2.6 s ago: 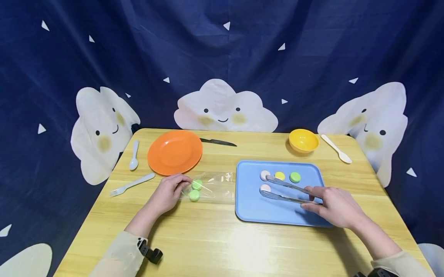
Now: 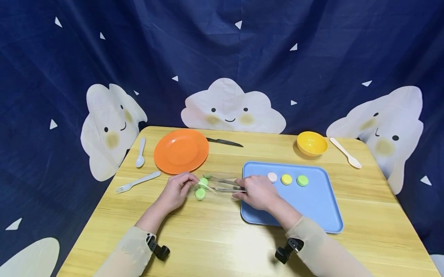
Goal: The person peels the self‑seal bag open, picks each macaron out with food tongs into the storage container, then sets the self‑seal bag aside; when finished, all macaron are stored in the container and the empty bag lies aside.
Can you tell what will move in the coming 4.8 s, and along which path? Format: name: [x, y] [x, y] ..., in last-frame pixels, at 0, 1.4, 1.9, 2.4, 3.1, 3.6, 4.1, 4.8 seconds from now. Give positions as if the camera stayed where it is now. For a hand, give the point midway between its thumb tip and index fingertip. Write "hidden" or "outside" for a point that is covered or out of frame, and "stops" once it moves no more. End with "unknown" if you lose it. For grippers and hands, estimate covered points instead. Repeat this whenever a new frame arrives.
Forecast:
metal food tongs: [228, 185] [297, 192] [318, 204] [316, 200] [261, 193] [240, 190] [226, 193] [227, 195]
green macaron: [203, 182] [270, 182] [289, 193] stops
right hand: [233, 193] [307, 203] [328, 212] [322, 209] [271, 200] [249, 195] [234, 198] [240, 203]

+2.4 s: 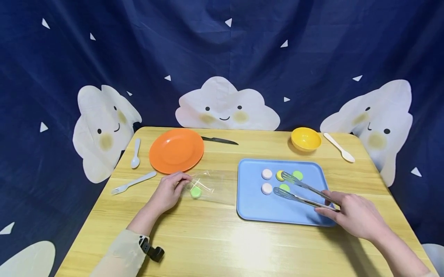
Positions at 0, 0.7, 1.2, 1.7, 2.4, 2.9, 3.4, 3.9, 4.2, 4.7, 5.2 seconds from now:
metal food tongs: [309, 195] [256, 190] [235, 187] [221, 191] [222, 193] [246, 189] [281, 186] [314, 192] [328, 196] [332, 201] [356, 188]
green macaron: [196, 192] [196, 192] [196, 192] [196, 192] [200, 193] [223, 187] [255, 180] [284, 182] [298, 185] [302, 190] [302, 191]
right hand: [316, 204] [265, 196] [243, 192] [229, 195] [235, 201] [256, 195] [291, 195] [324, 200] [339, 206] [342, 210] [359, 202]

